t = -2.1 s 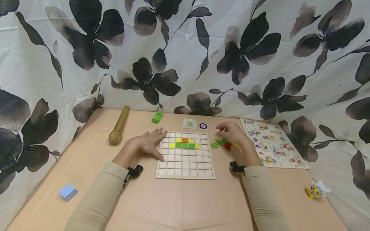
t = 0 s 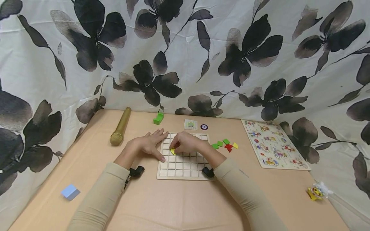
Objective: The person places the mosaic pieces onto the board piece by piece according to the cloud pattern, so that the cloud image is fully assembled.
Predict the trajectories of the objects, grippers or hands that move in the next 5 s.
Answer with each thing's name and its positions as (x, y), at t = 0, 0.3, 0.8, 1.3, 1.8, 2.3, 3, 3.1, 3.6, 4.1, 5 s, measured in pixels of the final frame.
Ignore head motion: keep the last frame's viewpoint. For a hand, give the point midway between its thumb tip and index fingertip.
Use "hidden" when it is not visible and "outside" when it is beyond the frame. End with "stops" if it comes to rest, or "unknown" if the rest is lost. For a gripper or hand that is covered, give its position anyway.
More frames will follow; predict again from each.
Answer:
green square tile: (220, 143) (220, 143) (220, 143) (220, 143) (220, 143) (219, 140) (189, 138) (186, 139) (180, 150) (179, 153) (180, 154)
right hand: (170, 152) (170, 152) (182, 140) (215, 133) (218, 144) (217, 139) (190, 139) (186, 140) (179, 153) (180, 154) (212, 145)

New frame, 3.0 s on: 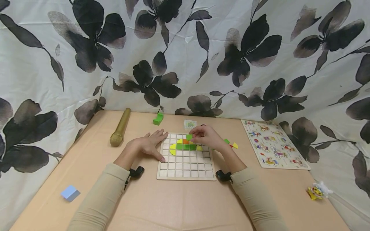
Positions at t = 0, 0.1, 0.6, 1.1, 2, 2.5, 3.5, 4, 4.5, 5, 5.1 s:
green square tile: (189, 137) (186, 139) (180, 150) (179, 152) stops
green square tile: (215, 146) (215, 146) (215, 146) (215, 146) (214, 146) (215, 147) (197, 137) (186, 149) (186, 153) stops
right hand: (189, 138) (186, 140) (178, 152) (179, 154) (211, 145) (213, 148) (197, 138) (186, 150) (186, 155) (190, 144) (194, 140)

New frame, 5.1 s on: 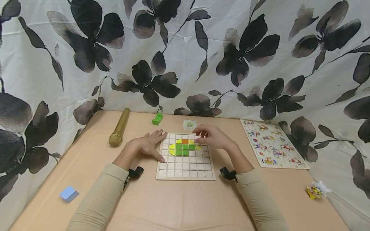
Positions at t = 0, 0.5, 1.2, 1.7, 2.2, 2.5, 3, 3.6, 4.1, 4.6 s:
green square tile: (225, 141) (225, 141) (224, 141) (221, 139) (201, 138) (192, 149) (192, 152) stops
right hand: (193, 139) (217, 129) (224, 142) (220, 135) (202, 139) (193, 149) (193, 154) (213, 134) (232, 142) (233, 145)

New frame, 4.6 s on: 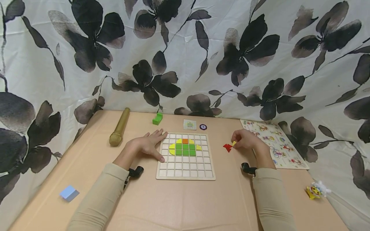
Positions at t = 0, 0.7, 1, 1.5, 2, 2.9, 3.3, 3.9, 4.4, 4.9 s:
yellow quarter-circle tile: (234, 143) (207, 143) (200, 150) stops
red triangle tile: (225, 146) hidden hidden hidden hidden (225, 146) (225, 147) (210, 138) (187, 147) (178, 159)
right hand: (233, 144) (206, 143) (199, 151) (198, 154) (203, 143) (225, 147) (225, 147) (210, 138) (186, 149) (177, 161)

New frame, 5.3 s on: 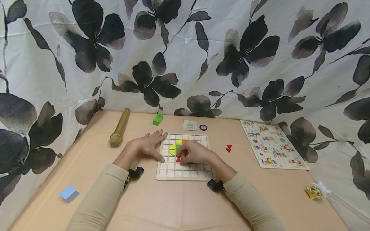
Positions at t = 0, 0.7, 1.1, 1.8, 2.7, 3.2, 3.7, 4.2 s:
red triangle tile: (230, 146) (230, 146) (230, 146) (229, 145) (219, 138) (201, 141) (187, 157) (186, 160)
right hand: (178, 162) (207, 136) (224, 137) (228, 147) (219, 140) (200, 144) (186, 159) (185, 163)

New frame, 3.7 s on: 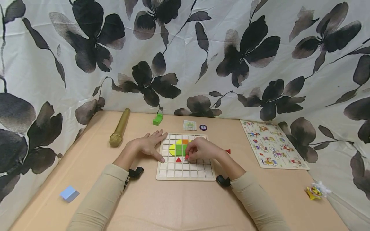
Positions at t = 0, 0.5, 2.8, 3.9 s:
red triangle tile: (228, 151) (228, 151) (227, 150) (194, 158)
right hand: (186, 159) (185, 164) (225, 150) (193, 158)

